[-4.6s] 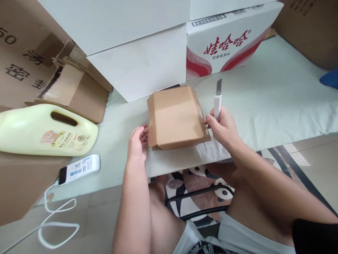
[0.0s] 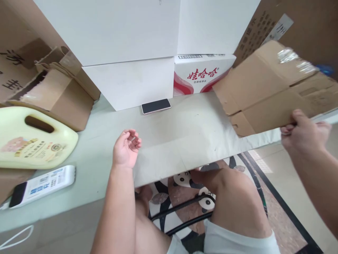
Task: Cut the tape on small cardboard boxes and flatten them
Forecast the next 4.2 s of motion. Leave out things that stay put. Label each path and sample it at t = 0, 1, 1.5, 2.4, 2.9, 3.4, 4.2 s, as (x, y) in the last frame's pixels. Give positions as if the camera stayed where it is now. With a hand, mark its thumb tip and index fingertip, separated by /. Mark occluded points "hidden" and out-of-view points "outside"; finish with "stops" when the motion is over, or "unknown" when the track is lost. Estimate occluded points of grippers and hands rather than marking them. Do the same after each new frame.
plain brown cardboard box: (275, 88) (235, 82) stops
small taped cardboard box with black print: (59, 97) (59, 97) (59, 97) (61, 103) (86, 105) (148, 152) (164, 137)
white utility knife: hidden (231, 110) (78, 126) (31, 106) (80, 74) (197, 143) (214, 131)
left hand: (130, 133)/(132, 133) (130, 135)/(130, 135) (52, 168)/(57, 172) (45, 171)/(48, 174) (43, 168)/(53, 172) (84, 143)/(97, 135) (115, 134)/(125, 138)
right hand: (285, 111)/(304, 119) (221, 116)/(220, 118) (66, 142)/(80, 147) (47, 116)/(37, 114) (74, 93)/(74, 95) (178, 145)/(177, 158) (192, 138)/(186, 129)

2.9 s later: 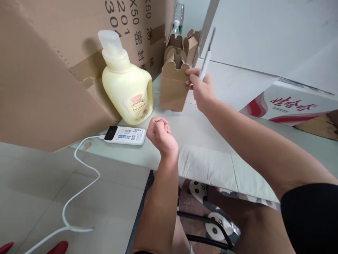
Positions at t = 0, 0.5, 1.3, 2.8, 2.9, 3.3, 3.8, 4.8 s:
small taped cardboard box with black print: (174, 85) (230, 151) (240, 144) (217, 127) (226, 122) (239, 130) (242, 130) (256, 141)
white utility knife: (206, 60) (333, 175) (328, 170) (280, 158) (291, 162) (315, 164) (307, 161) outside
left hand: (162, 122)/(166, 128) (206, 118)/(208, 116) (222, 122)/(223, 130) (194, 119)/(198, 111) unknown
right hand: (189, 73)/(184, 74) (289, 164)/(283, 175) (282, 162)/(282, 150) (267, 163)/(253, 149) (270, 165)/(261, 148) (286, 164)/(280, 150) (272, 161)/(271, 156) (337, 146)/(310, 139)

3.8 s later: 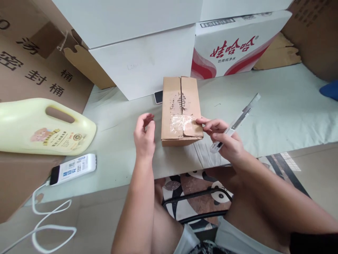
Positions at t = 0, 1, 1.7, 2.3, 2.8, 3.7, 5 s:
small taped cardboard box with black print: (181, 111) (194, 120) (192, 118) (191, 119) stops
white utility knife: (236, 123) (286, 93) (263, 140) (261, 139) (257, 142) (249, 143) (252, 145)
left hand: (153, 123)/(153, 117) (187, 157)/(194, 138) (192, 148)/(199, 134) (191, 148)/(198, 134) stops
right hand: (209, 136)/(205, 132) (248, 98)/(232, 97) (206, 122)/(207, 121) (208, 132)/(210, 129) (205, 134)/(209, 132) stops

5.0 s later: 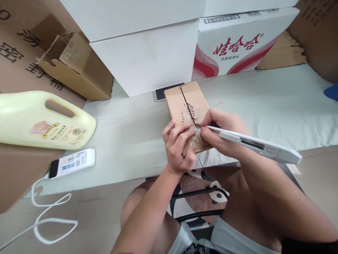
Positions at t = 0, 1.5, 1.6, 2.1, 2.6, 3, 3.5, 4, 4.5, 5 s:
white utility knife: (252, 144) (271, 135) (273, 134) (273, 130) (276, 129) (277, 130) (278, 131) (278, 133) stops
right hand: (203, 132)/(206, 131) (204, 128)/(213, 133) (206, 130)/(214, 134) (209, 128)/(213, 133) (208, 131)/(214, 135) stops

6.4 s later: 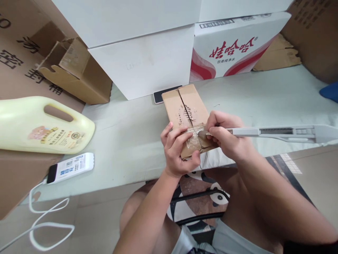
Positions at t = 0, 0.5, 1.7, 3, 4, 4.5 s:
small taped cardboard box with black print: (187, 120) (188, 120) (179, 110) (185, 126) (190, 120) (191, 121)
white utility knife: (276, 133) (277, 136) (256, 137) (225, 136) (286, 139) (269, 153)
left hand: (198, 150)/(193, 135) (200, 152)/(181, 129) (145, 124)/(148, 123) (180, 149)/(178, 120) (195, 144)/(184, 134) (201, 153)/(191, 147)
right hand: (208, 131)/(215, 136) (210, 128)/(214, 133) (224, 107)/(230, 116) (199, 119)/(202, 121) (227, 115)/(229, 124) (205, 129)/(210, 134)

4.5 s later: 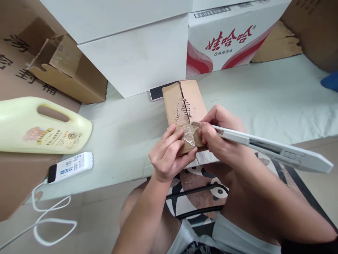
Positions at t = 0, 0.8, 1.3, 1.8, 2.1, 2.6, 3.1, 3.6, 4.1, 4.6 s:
white utility knife: (264, 147) (262, 141) (263, 142) (252, 139) (256, 144) (260, 145) (252, 144) (259, 134) (256, 131) (264, 121)
left hand: (197, 148)/(186, 143) (198, 149)/(187, 144) (197, 149)/(186, 144) (197, 148)/(186, 145) (197, 147)/(185, 140) (186, 148)/(181, 135) (192, 144)/(185, 137) (191, 145)/(185, 138) (190, 145)/(185, 140) (193, 146)/(186, 141)
right hand: (199, 124)/(205, 129) (199, 125)/(206, 131) (199, 127)/(204, 133) (196, 129)/(202, 133) (198, 126)/(204, 132) (199, 127)/(205, 132) (199, 123)/(204, 128) (198, 124)/(204, 130) (195, 127)/(198, 132) (198, 129)/(204, 135)

